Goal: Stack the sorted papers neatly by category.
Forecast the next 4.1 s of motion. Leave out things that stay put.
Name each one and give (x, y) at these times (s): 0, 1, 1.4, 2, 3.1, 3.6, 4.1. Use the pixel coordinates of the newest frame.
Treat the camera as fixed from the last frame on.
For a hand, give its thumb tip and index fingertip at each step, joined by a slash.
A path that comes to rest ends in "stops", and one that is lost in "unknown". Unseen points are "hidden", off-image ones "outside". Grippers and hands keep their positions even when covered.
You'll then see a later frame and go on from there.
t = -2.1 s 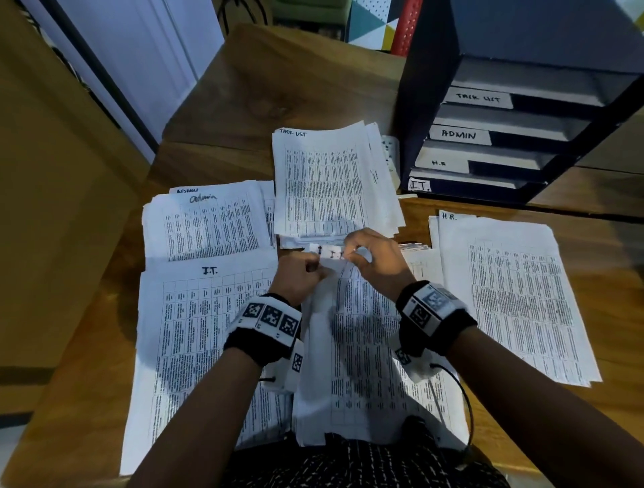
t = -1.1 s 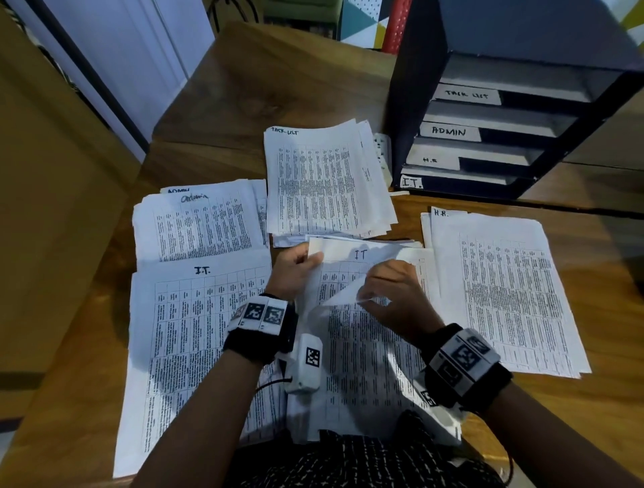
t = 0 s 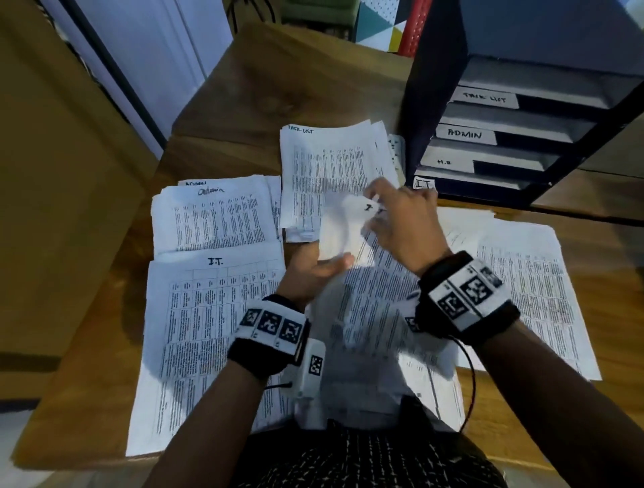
printed sheets marked I.T.: (402, 297) (234, 333) (231, 337) (213, 342) stops
printed sheet marked TASK LIST: hidden (371, 332) (371, 332) (371, 324) (374, 327) (340, 175) (330, 162)
left hand: (346, 251)/(347, 259) (182, 308)/(148, 296) (221, 266)/(192, 247) (332, 233)/(333, 217) (342, 228)/(333, 234) (301, 187)/(303, 186) (292, 175)/(284, 161)
right hand: (375, 212)/(365, 185) (273, 337)/(292, 290) (308, 280)/(316, 253) (373, 299)/(373, 273) (375, 249)/(368, 241) (382, 185)/(417, 171) (377, 193)/(383, 184)

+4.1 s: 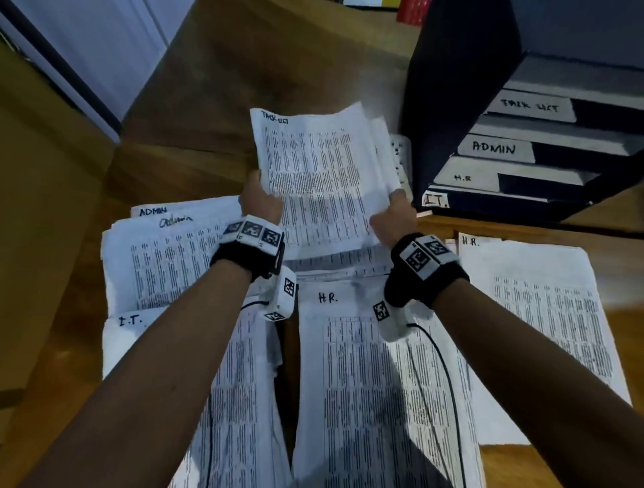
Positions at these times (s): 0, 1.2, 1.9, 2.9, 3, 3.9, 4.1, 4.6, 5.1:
printed sheet marked TASK LIST: (320, 183) (324, 201) stops
printed sheets marked H.R.: (377, 387) (370, 405) (392, 419) (394, 449) (393, 445) (527, 279) (543, 315) (522, 328) (535, 327)
printed sheets marked ADMIN in capitals: hidden hidden hidden (370, 403) (370, 403) (370, 403) (370, 403) (370, 403) (389, 403)
left hand: (273, 197)/(263, 177) (312, 304)/(316, 283) (321, 294)/(318, 336) (332, 295)/(318, 292) (328, 308)/(308, 282) (464, 277)/(459, 263) (473, 316)/(469, 286) (497, 339)/(458, 297) (384, 283)/(380, 264)
right hand: (379, 219)/(386, 204) (363, 363)/(362, 335) (367, 317)/(364, 294) (369, 366)/(371, 363) (364, 370)/(365, 371) (581, 320)/(595, 302) (616, 338)/(619, 324) (572, 352)/(592, 330) (459, 326)/(452, 303)

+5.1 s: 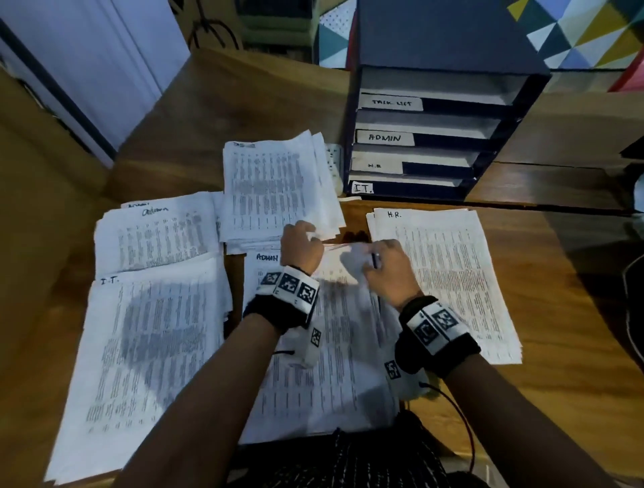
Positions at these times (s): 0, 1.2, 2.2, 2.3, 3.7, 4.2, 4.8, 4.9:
printed sheets marked I.T.: (146, 362) (146, 362) (146, 362) (146, 362) (137, 359) (123, 357) (105, 364) (105, 364)
printed sheets marked ADMIN in capitals: (322, 342) (303, 345) (307, 333) (316, 307) (179, 171) (161, 237) stops
left hand: (308, 238)/(309, 228) (275, 273)/(271, 266) (273, 273)/(279, 275) (290, 296)/(290, 297) (177, 299)/(184, 271) (169, 275)/(169, 265) (253, 270)/(248, 246) (268, 284)/(256, 248)
right hand: (364, 264)/(362, 251) (288, 291)/(287, 256) (293, 249)/(288, 234) (301, 234)/(298, 213) (228, 202)/(234, 198) (208, 263)/(219, 269) (294, 271)/(291, 275) (295, 285)/(292, 282)

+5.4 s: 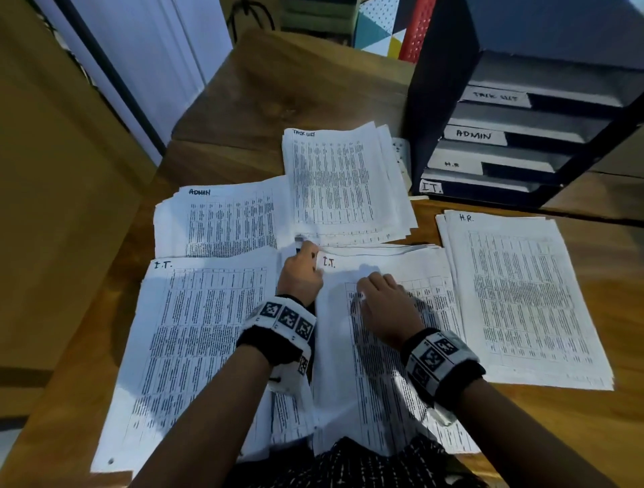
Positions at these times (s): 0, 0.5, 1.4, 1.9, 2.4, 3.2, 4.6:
table sheet marked I.T.: (387, 350) (385, 357) (283, 252) (236, 361) (224, 369) (222, 359) (222, 359)
left hand: (317, 267)/(319, 255) (337, 258)/(337, 265) (224, 234)/(227, 239) (185, 298)/(147, 323) (264, 257)/(245, 249) (349, 291)/(321, 248) (339, 266)/(342, 249)
right hand: (362, 298)/(357, 286) (362, 313)/(365, 312) (342, 246)/(344, 236) (280, 339)/(296, 299) (348, 265)/(344, 245) (354, 309)/(363, 283) (370, 277)/(365, 260)

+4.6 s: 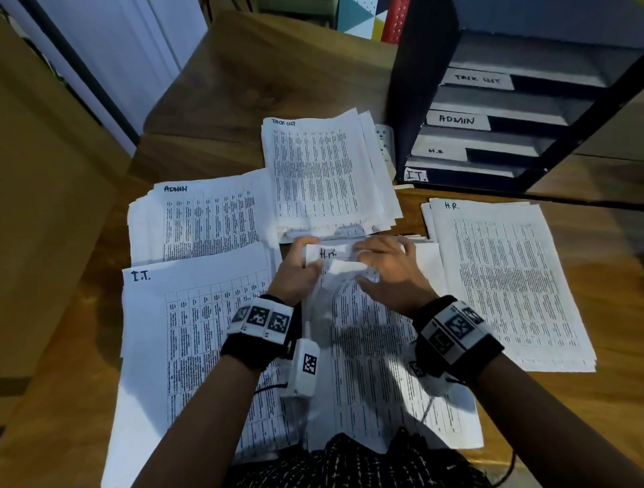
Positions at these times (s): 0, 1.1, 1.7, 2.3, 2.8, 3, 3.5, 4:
printed sheets marked admin in lowercase: (387, 352) (355, 250) (285, 131) (216, 221) stops
printed sheet marked H.R.: (377, 337) (377, 337) (377, 337) (377, 337) (377, 337) (377, 340) (379, 344) (406, 358)
left hand: (323, 261)/(326, 243) (302, 211)/(302, 218) (263, 264)/(231, 254) (229, 220)/(209, 251) (335, 263)/(315, 237) (332, 278)/(314, 240) (329, 255)/(330, 265) (321, 266)/(316, 246)
right hand: (354, 271)/(349, 254) (409, 269)/(419, 272) (331, 174)/(325, 161) (259, 245)/(263, 268) (355, 258)/(352, 257) (363, 283)/(354, 272) (353, 279)/(349, 236) (364, 283)/(357, 278)

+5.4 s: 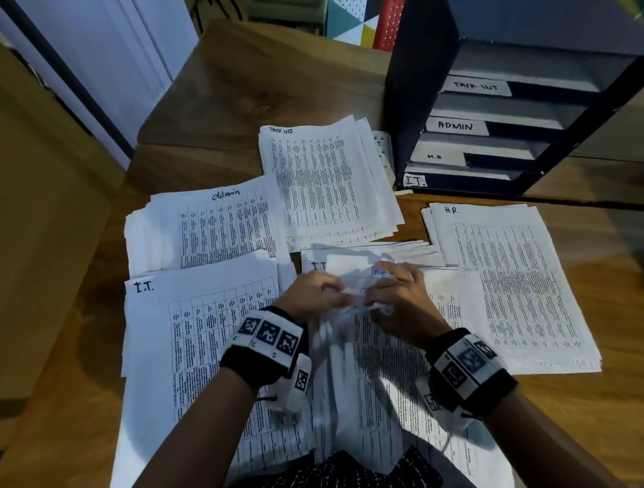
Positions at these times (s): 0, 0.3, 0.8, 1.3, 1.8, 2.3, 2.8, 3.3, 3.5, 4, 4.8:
printed sheet marked H.R.: (423, 377) (423, 382) (424, 378) (421, 375) (425, 372) (429, 353) (429, 353) (429, 353) (429, 353) (423, 339) (487, 282)
bundle of sheets marked TASK LIST: (372, 352) (373, 354) (378, 349) (375, 349) (352, 263) (352, 111) (334, 165) (328, 164) (331, 170) stops
left hand: (358, 296)/(350, 299) (358, 297)/(354, 302) (343, 271)/(339, 284) (348, 263)/(353, 274) (293, 215)/(292, 221) (295, 93)/(271, 85) (280, 167)/(271, 158) (297, 191)/(290, 182) (333, 222)/(331, 217) (379, 247)/(376, 244) (455, 267)/(451, 257)
right hand: (369, 314)/(364, 307) (369, 316)/(367, 313) (370, 293)/(366, 292) (365, 291)/(362, 294) (374, 269)/(370, 275) (403, 139)/(399, 129) (391, 197)/(388, 192) (377, 205)/(386, 191) (423, 217)/(435, 206) (483, 311)/(494, 306) (543, 282)/(566, 260)

